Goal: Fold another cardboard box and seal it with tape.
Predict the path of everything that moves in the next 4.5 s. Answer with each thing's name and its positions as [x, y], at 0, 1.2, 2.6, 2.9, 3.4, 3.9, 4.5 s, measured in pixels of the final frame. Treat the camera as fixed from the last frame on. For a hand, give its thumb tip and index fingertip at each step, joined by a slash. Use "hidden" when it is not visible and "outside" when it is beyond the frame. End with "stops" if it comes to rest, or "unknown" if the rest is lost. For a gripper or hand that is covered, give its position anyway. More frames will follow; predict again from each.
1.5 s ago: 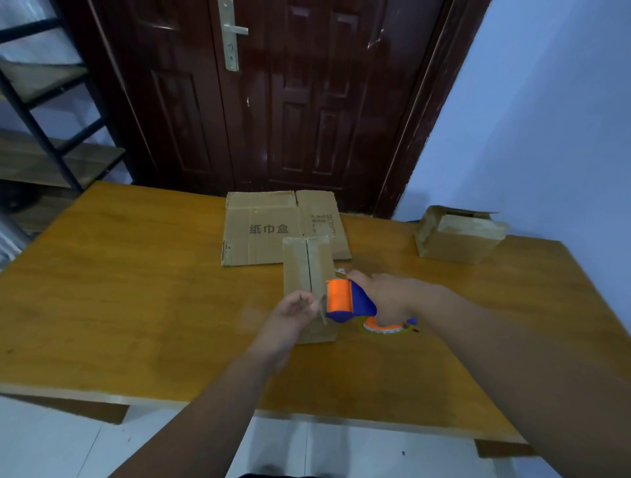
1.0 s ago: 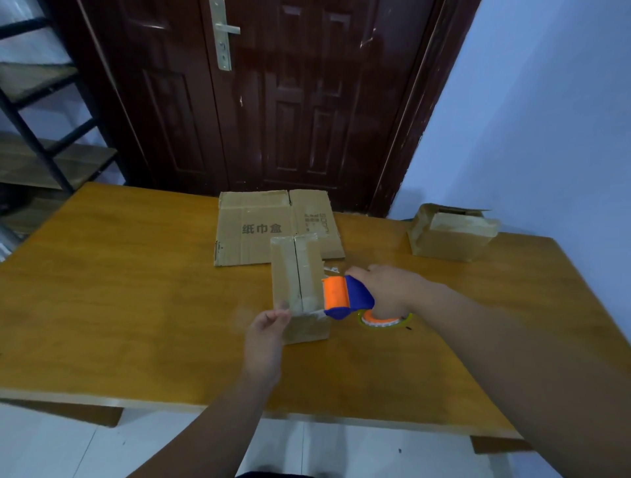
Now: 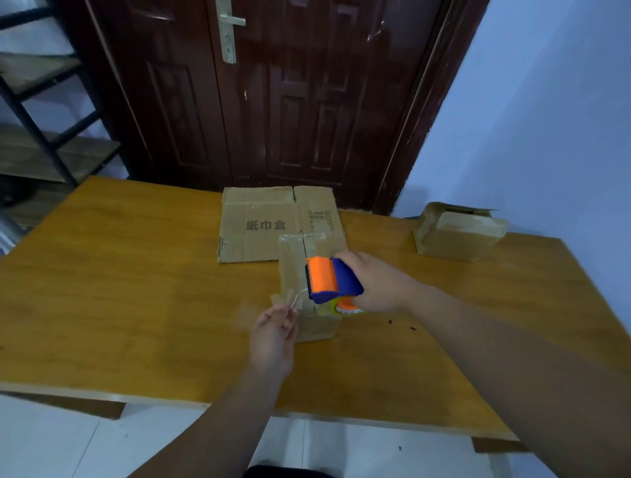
orange and blue tape dispenser: [336, 283] [329, 287] [324, 288] [323, 288] [327, 285] [333, 286] [351, 287]
left hand: [287, 309]/[288, 307] [277, 323]/[279, 321] [280, 316]/[287, 332] [288, 334]/[287, 346] [321, 333]/[289, 286] [291, 318]/[295, 285] [282, 336]/[294, 295]
right hand: [341, 300]/[330, 257] [334, 305]/[325, 257] [331, 303]/[322, 257] [330, 304]/[322, 257] [333, 304]/[326, 255] [338, 295]/[322, 254] [357, 303]/[345, 261]

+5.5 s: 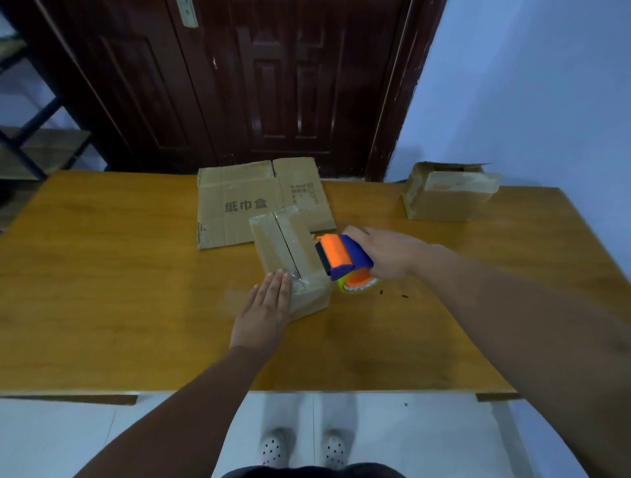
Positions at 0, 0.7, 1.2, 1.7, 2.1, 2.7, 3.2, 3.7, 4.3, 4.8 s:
small folded cardboard box: [290, 261] [292, 262] [292, 258] [277, 260] stops
orange and blue tape dispenser: [348, 260] [357, 263] [348, 268] [328, 277] [329, 276] [337, 274] [352, 269] [344, 277] [362, 266] [344, 284]
left hand: [275, 309]/[282, 272] [274, 309]/[284, 271] [289, 308]/[307, 271] [255, 320]/[278, 286] [286, 294]/[302, 262] [276, 302]/[297, 265] [281, 306]/[297, 261] stops
right hand: [366, 269]/[340, 238] [369, 275]/[354, 244] [363, 278]/[345, 248] [343, 290]/[329, 253] [339, 294]/[333, 256] [349, 284]/[342, 253] [361, 285]/[356, 253] [370, 276]/[353, 251] [383, 274]/[369, 246] [371, 282]/[352, 256]

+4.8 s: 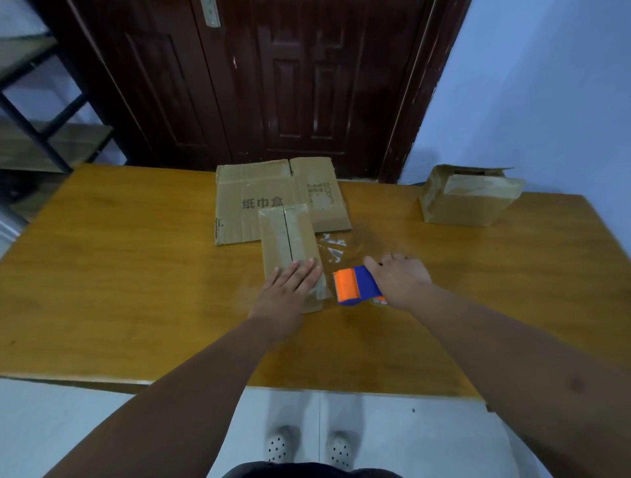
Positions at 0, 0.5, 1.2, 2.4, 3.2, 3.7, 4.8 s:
orange and blue tape dispenser: [360, 285] [351, 286] [365, 291] [321, 208] [332, 224] [338, 222] [344, 254]
left hand: [298, 303]/[318, 258] [315, 303]/[334, 270] [309, 318]/[314, 304] [270, 241]/[294, 256] [295, 245]/[315, 254] [308, 241]/[320, 246] [322, 266]/[320, 246]
right hand: [387, 284]/[369, 257] [370, 291]/[363, 267] [378, 289]/[368, 268] [326, 223]/[318, 190] [342, 245]/[331, 198] [348, 245]/[337, 200] [341, 247]/[348, 225]

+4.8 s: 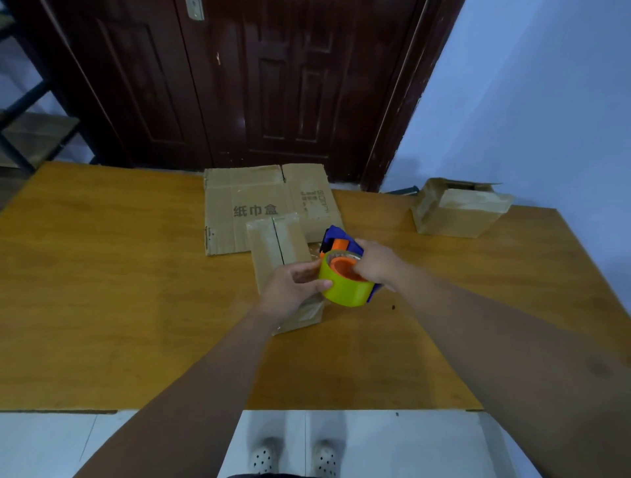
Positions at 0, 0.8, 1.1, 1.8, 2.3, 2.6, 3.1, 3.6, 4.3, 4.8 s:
orange and blue tape dispenser: [347, 269] [355, 281] [355, 279] [351, 271] [350, 271] [355, 265] [349, 255] [368, 254] [376, 229] [395, 250]
left hand: [332, 285]/[325, 262] [331, 285]/[333, 270] [341, 272]/[339, 272] [327, 259]/[327, 269] [307, 261]/[310, 271] [316, 266]/[313, 265] [310, 260]/[321, 259] [307, 257]/[317, 257] [309, 257]/[321, 262] [298, 257]/[311, 261]
right hand: [346, 262]/[350, 239] [348, 272]/[353, 267] [350, 274]/[360, 270] [353, 269]/[367, 264] [350, 267]/[347, 258] [357, 263]/[351, 253] [349, 256]/[345, 242] [385, 264]/[378, 256] [387, 257]/[382, 242] [418, 268]/[411, 258]

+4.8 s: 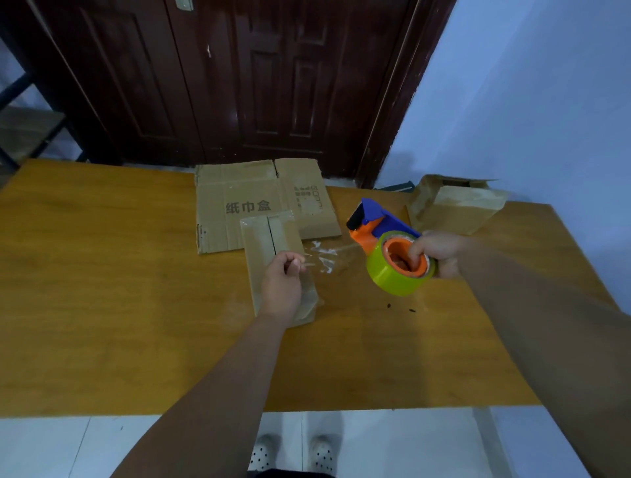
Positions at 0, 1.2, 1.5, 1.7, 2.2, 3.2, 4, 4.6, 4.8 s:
orange and blue tape dispenser: [390, 249] [424, 233] [421, 223] [419, 236] [427, 249] [441, 286] [457, 285] [450, 298] [434, 294]
left hand: [292, 257]/[305, 261] [297, 257]/[308, 264] [303, 255]/[315, 261] [301, 258]/[312, 262] [308, 259]/[317, 261] [302, 257]/[311, 272] [287, 250]/[298, 264] [309, 260]/[319, 263] [311, 260]/[323, 264]
right hand: [414, 267]/[407, 258] [443, 250]/[448, 237] [434, 233]/[434, 228] [434, 239]/[429, 231] [441, 253]/[435, 247] [463, 289]/[455, 283] [481, 276]/[470, 261] [484, 284]/[455, 260] [452, 282]/[439, 261]

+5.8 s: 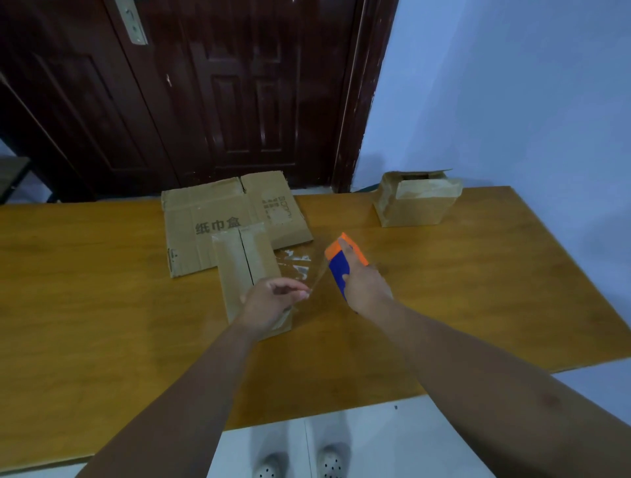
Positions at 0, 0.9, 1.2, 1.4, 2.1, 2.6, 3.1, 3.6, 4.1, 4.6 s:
orange and blue tape dispenser: [346, 263] [335, 260] [362, 262] [356, 280] [360, 296] stops
left hand: [307, 290]/[310, 288] [311, 283]/[319, 280] [300, 273]/[309, 268] [297, 274]/[309, 275] [298, 275]/[309, 280] [295, 274]/[307, 278] [265, 272]/[275, 258] [218, 325]/[224, 312] [224, 324]/[221, 310] [232, 325]/[232, 315]
right hand: [347, 275]/[348, 231] [337, 249]/[325, 256] [353, 269]/[350, 260] [353, 298]/[341, 281] [350, 311]/[342, 291] [359, 321]/[348, 297] [289, 297]/[266, 286] [306, 304]/[271, 284] stops

